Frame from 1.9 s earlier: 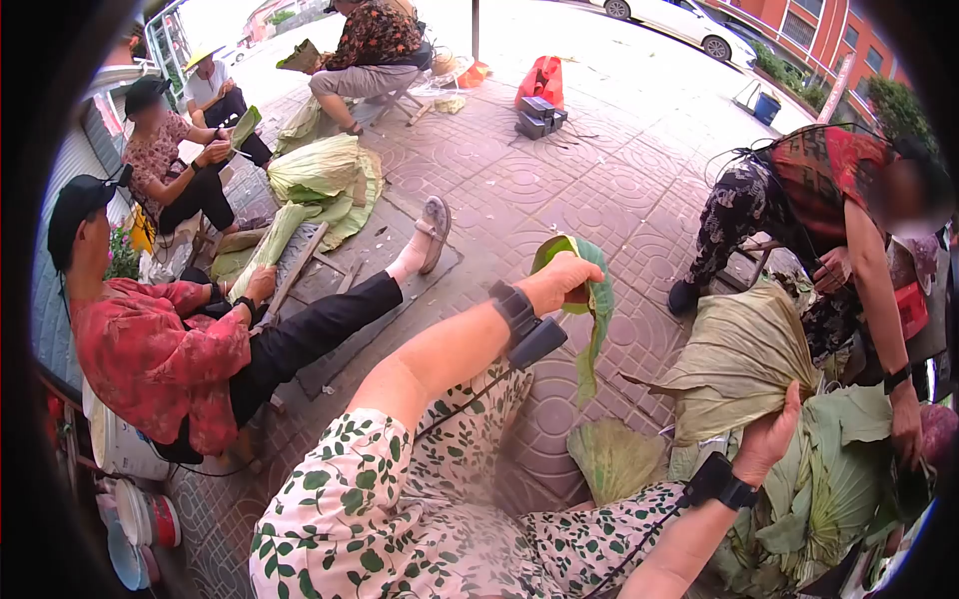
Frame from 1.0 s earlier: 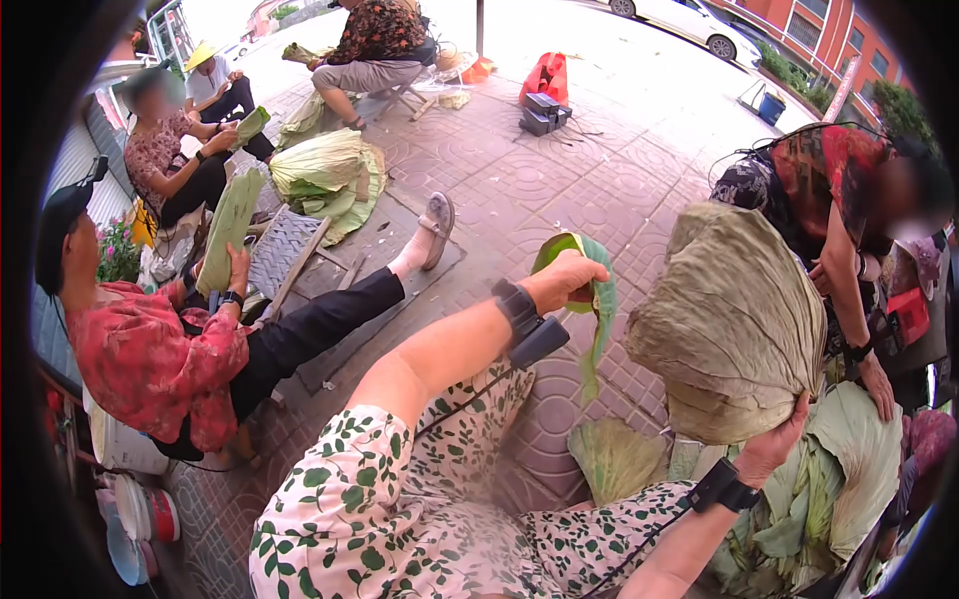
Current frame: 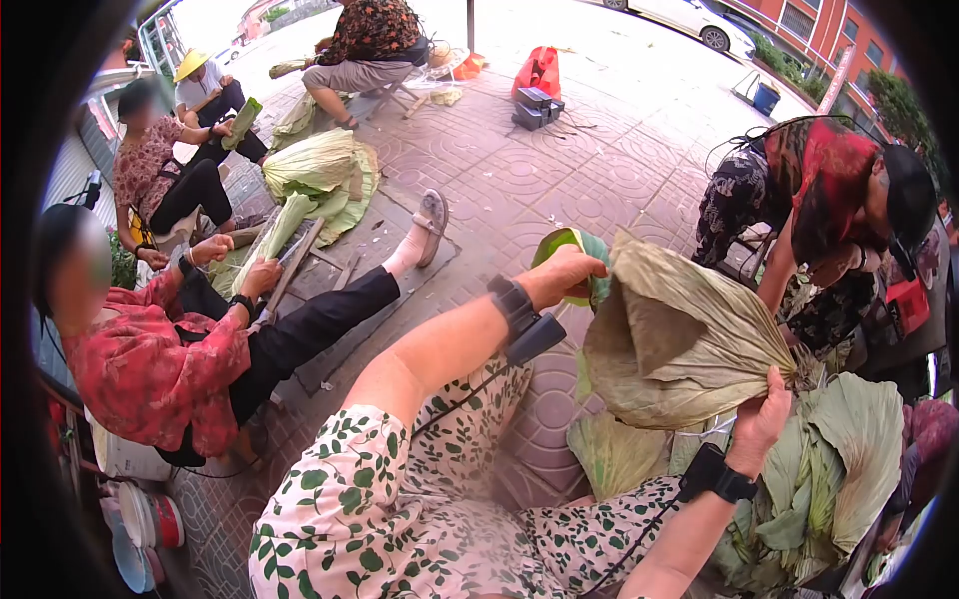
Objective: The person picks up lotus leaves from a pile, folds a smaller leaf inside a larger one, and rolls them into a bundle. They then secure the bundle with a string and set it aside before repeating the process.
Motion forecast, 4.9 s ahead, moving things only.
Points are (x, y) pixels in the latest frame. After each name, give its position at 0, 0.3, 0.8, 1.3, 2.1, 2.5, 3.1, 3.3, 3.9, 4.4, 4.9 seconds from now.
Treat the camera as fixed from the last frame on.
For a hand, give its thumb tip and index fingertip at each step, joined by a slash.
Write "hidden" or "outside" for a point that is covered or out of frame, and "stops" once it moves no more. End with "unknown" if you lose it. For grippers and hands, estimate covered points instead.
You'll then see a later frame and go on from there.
fresh green lotus leaf: (593, 270) (594, 286) (578, 248) (573, 251) (571, 250) (592, 282) (610, 221) (619, 287) (600, 241) (632, 309) (659, 357)
dried tan lotus leaf: (682, 335) (713, 345) (679, 346) (687, 331) (684, 348) (721, 324) (698, 349) (709, 366) (695, 333) (749, 371) (713, 357)
left hand: (605, 271)/(605, 269) (603, 270)/(601, 267) (605, 271)/(604, 271) (603, 272)/(602, 271) (605, 272)/(602, 272) (604, 271)/(603, 270) (600, 263)/(608, 250) (598, 266)/(607, 256) (610, 274)/(621, 265) (628, 292)/(636, 281) (661, 330)/(669, 323)
right hand: (777, 372)/(775, 360) (799, 391)/(788, 363) (782, 371)/(776, 354) (788, 378)/(782, 365) (778, 372)/(773, 355) (785, 388)/(787, 371) (799, 390)/(794, 369) (780, 379)/(779, 367) (781, 376)/(782, 362) (774, 365)/(782, 358) (721, 359)/(733, 345)

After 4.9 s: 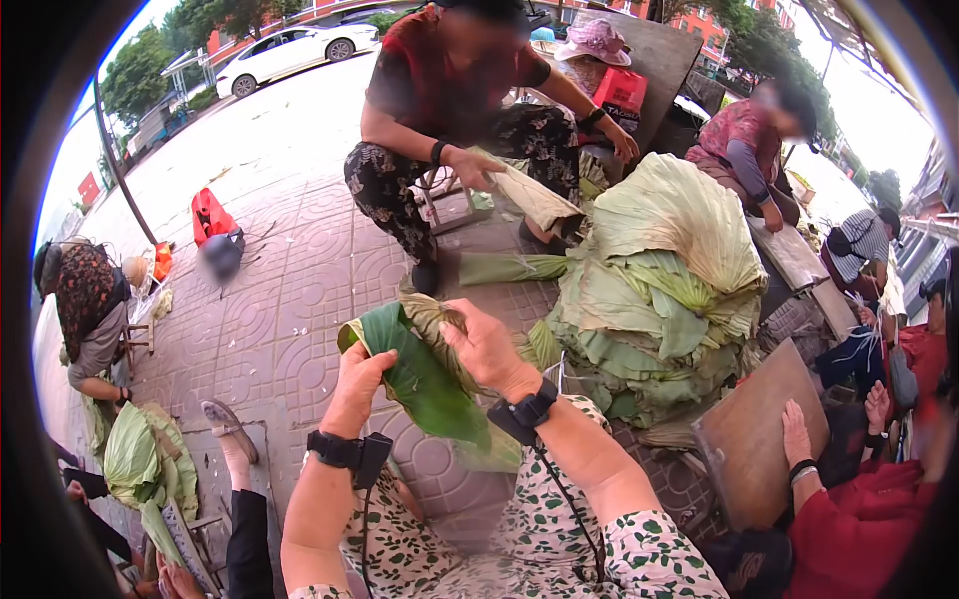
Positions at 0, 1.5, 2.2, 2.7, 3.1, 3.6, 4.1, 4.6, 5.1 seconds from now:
fresh green lotus leaf: (414, 370) (437, 403) (437, 404) (435, 405) (439, 405) (441, 405) (432, 395) (426, 394) (410, 360)
dried tan lotus leaf: (439, 332) (407, 350) (410, 351) (409, 352) (407, 352) (409, 350) (403, 350) (404, 355) (422, 340)
left hand: (393, 354)/(395, 341) (393, 347)/(401, 339) (400, 346)/(409, 343) (400, 345)/(409, 342) (398, 347)/(407, 340) (399, 341)/(406, 337) (391, 339)/(401, 334) (391, 339)/(400, 335) (388, 331)/(396, 328)
right hand: (446, 327)/(445, 307) (412, 369)/(408, 333) unknown

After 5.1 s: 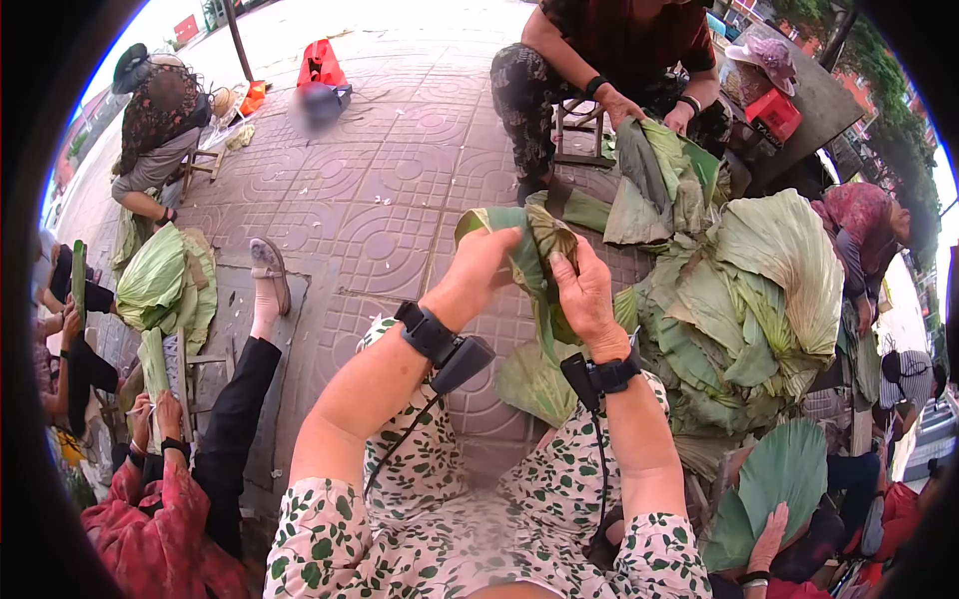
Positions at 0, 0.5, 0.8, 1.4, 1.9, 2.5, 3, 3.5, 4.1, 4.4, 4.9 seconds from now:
fresh green lotus leaf: (527, 273) (503, 294) (482, 292) (476, 301) (481, 308) stops
dried tan lotus leaf: (554, 258) (520, 260) (499, 259) (488, 252) stops
left hand: (519, 234)/(527, 234) (498, 230)/(506, 234) (483, 224)/(489, 228) (475, 219)/(480, 228) (485, 219)/(492, 232) stops
right hand: (554, 259)/(553, 233) (512, 277)/(518, 236) (494, 286)/(502, 231) (483, 274)/(487, 224) stops

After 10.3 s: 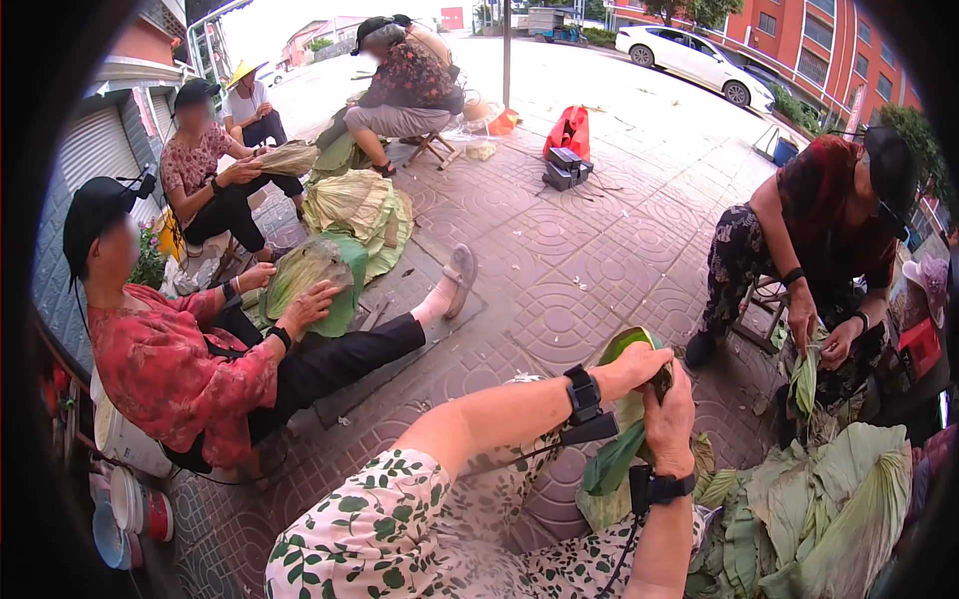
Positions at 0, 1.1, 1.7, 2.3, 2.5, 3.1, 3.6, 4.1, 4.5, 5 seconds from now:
fresh green lotus leaf: (629, 415) (631, 416) (628, 418) (628, 416) (629, 416) (631, 418) (631, 418) (638, 413) (636, 445) (637, 448)

